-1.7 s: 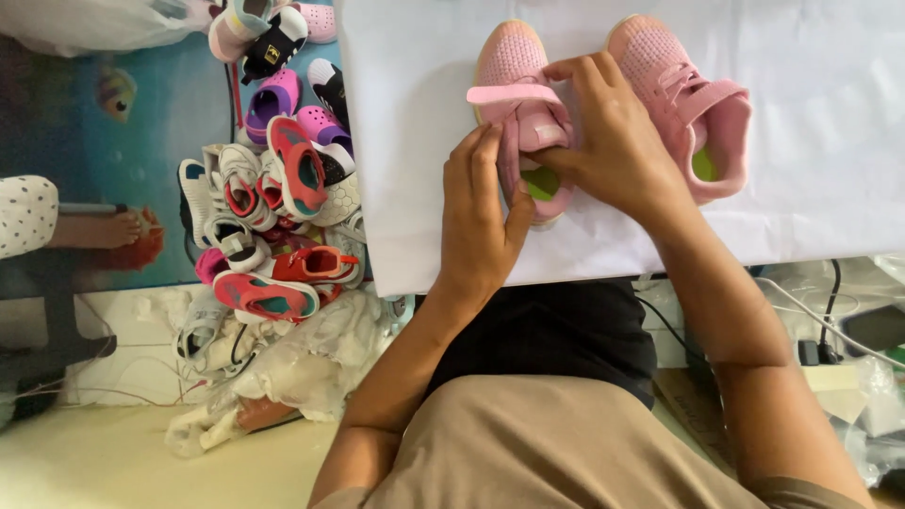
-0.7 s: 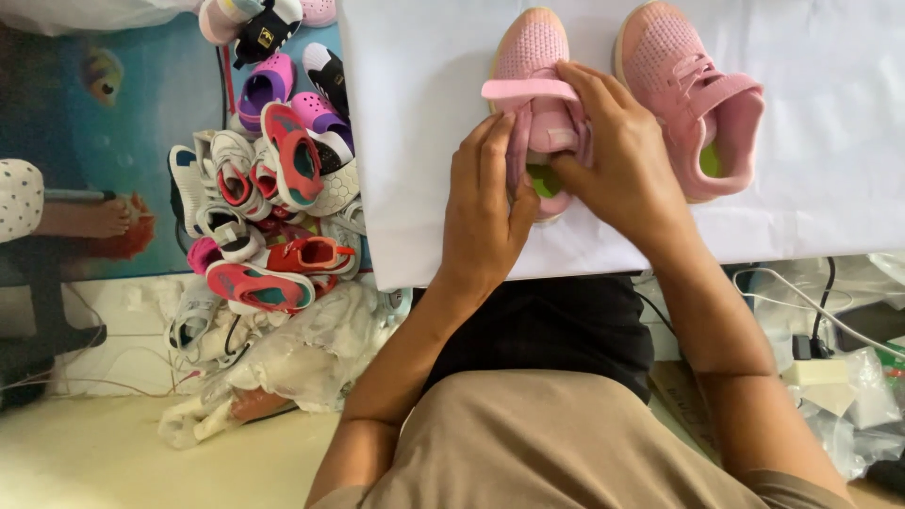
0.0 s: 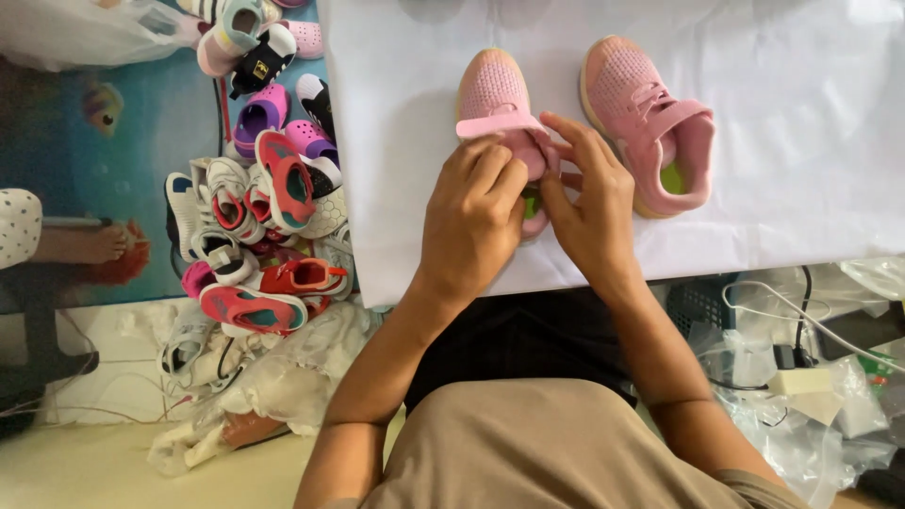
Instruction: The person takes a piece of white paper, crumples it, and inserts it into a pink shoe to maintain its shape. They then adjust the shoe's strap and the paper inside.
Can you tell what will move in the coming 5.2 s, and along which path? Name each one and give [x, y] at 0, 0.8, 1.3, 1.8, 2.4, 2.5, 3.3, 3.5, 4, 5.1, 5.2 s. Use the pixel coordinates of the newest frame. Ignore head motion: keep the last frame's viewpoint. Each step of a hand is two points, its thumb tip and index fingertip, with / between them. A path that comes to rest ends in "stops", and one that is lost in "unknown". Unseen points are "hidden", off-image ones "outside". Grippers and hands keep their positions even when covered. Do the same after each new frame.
pink knit sneaker with strap: [505, 136] [496, 162] [501, 174] [506, 173] [508, 169] [511, 172] [508, 163] [509, 167] [513, 165] [522, 156] [523, 156]
left hand: [513, 176]/[519, 183] [503, 204]/[512, 199] [504, 222]/[500, 191] [518, 220]/[517, 200] [498, 215]/[483, 159] [495, 216]/[488, 166] [483, 206]/[476, 192] [475, 206]/[476, 206] [486, 205]/[484, 185] [524, 216]/[488, 172] [527, 214]/[496, 158]
right hand: [551, 167]/[544, 120] [538, 200]/[530, 185] [531, 216]/[536, 218] [532, 202]/[558, 214] [518, 209]/[537, 149] [517, 215]/[537, 149] [512, 203]/[535, 137] [511, 206]/[535, 140] [528, 208]/[539, 142] [542, 212]/[546, 132] [539, 218]/[547, 134]

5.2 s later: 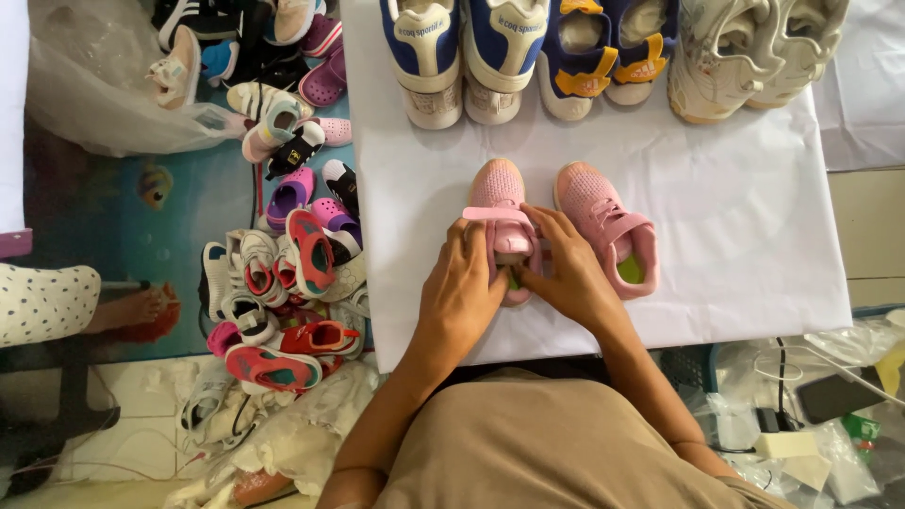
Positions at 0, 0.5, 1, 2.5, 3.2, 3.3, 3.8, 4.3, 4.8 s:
left hand: [508, 272]/[482, 228] [496, 217]/[498, 218] [508, 249]/[488, 210] [517, 254]/[495, 209] [509, 256]/[493, 212] [510, 255]/[493, 209] [509, 251]/[493, 205] [503, 252]/[492, 212] [513, 266]/[492, 209]
right hand: [518, 276]/[522, 210] [519, 271]/[522, 210] [521, 266]/[525, 205] [527, 253]/[529, 204] stops

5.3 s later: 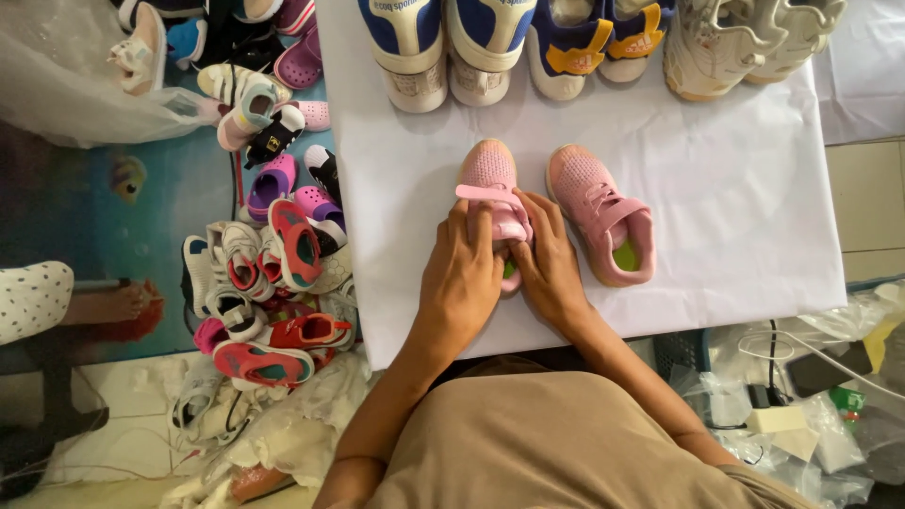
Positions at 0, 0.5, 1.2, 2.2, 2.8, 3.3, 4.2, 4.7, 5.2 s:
left hand: [501, 254]/[489, 205] [506, 240]/[483, 202] [507, 238]/[487, 195] [514, 248]/[485, 205] [517, 241]/[479, 197] [527, 278]/[506, 231] [525, 291]/[506, 234] [496, 283]/[507, 226] [471, 250]/[507, 223]
right hand: [511, 238]/[511, 194] [513, 234]/[503, 196] [509, 240]/[506, 194] [511, 237]/[508, 192] [518, 237]/[513, 194] [513, 237]/[511, 198] [513, 247]/[521, 199] [521, 232]/[516, 199] [509, 217]/[511, 178]

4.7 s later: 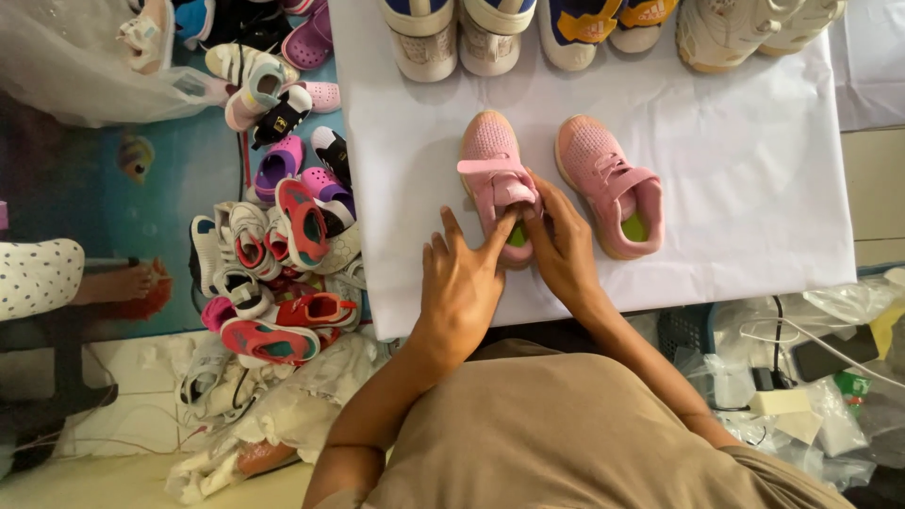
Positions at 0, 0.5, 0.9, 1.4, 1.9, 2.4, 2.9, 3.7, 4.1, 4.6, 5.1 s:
pink knit sneaker with strap: [499, 187] [493, 183] [491, 174] [490, 176] [491, 170] [490, 168] [484, 167] [487, 167] [490, 171] stops
crumpled white paper: [518, 209] [506, 203] [498, 198] [503, 194] [508, 190] [509, 189] [495, 196] stops
left hand: [500, 266]/[512, 207] [476, 232]/[512, 204] [494, 227]/[477, 219] [497, 220]/[486, 199] [495, 214]/[484, 205] [497, 212]/[481, 208] [494, 207]/[479, 209] [493, 214]/[478, 211] stops
right hand: [526, 212]/[522, 178] [515, 197]/[518, 157] [505, 186]/[508, 136] [500, 193]/[504, 130] [494, 205]/[501, 133] [495, 199]/[502, 129] [507, 185]/[496, 129] [509, 199]/[507, 148] [514, 198]/[514, 152] [522, 222]/[511, 158] [508, 198]/[505, 153]

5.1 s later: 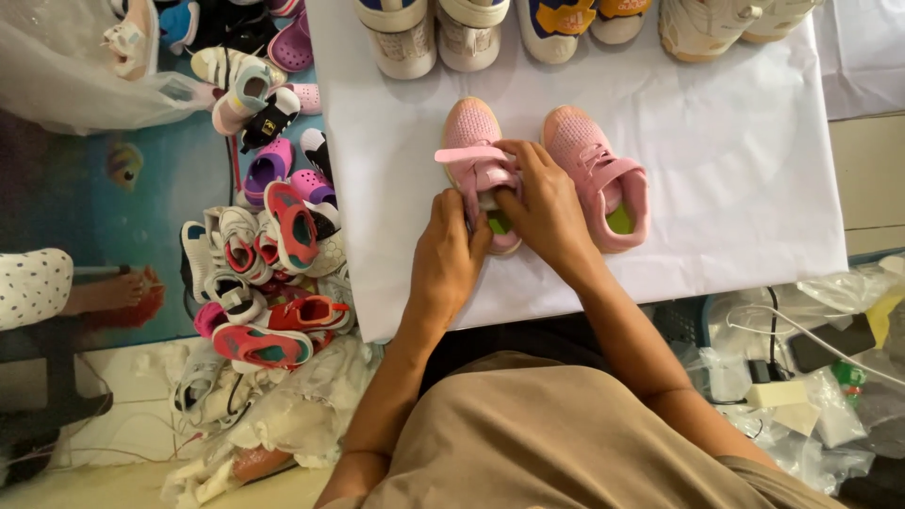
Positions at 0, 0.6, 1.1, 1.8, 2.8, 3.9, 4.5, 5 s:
right hand: [500, 196]/[494, 150] [507, 200]/[500, 154] [502, 202]/[509, 160] [483, 216]/[501, 155] [485, 213]/[502, 154] [481, 207]/[494, 124] [491, 207]/[490, 136] [487, 215]/[486, 136]

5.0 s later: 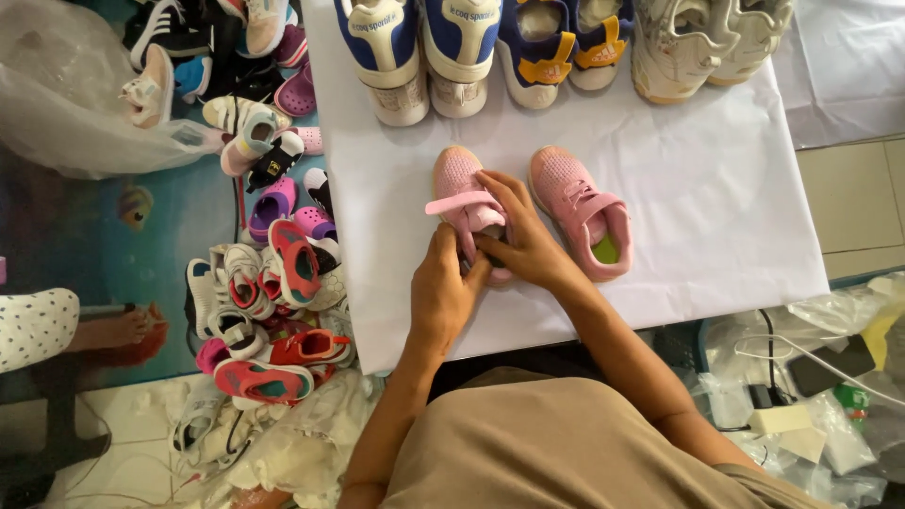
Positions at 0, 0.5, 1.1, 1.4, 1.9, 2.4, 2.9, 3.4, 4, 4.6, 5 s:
left hand: [483, 255]/[463, 249] [486, 260]/[463, 251] [484, 257]/[465, 245] [481, 255]/[465, 246] [485, 261]/[468, 235] [483, 259]/[461, 224] [481, 255]/[460, 228] [483, 259]/[466, 239] [483, 258]/[463, 224] [484, 255]/[465, 227] [475, 229]/[457, 229]
right hand: [476, 246]/[473, 175] [486, 227]/[496, 184] [496, 229]/[500, 201] [489, 235]/[499, 197] [484, 243]/[486, 171] [509, 236]/[492, 185] [507, 263]/[502, 173] [501, 230]/[492, 152] [504, 252]/[495, 192] [496, 235]/[499, 191] [496, 233]/[495, 187]

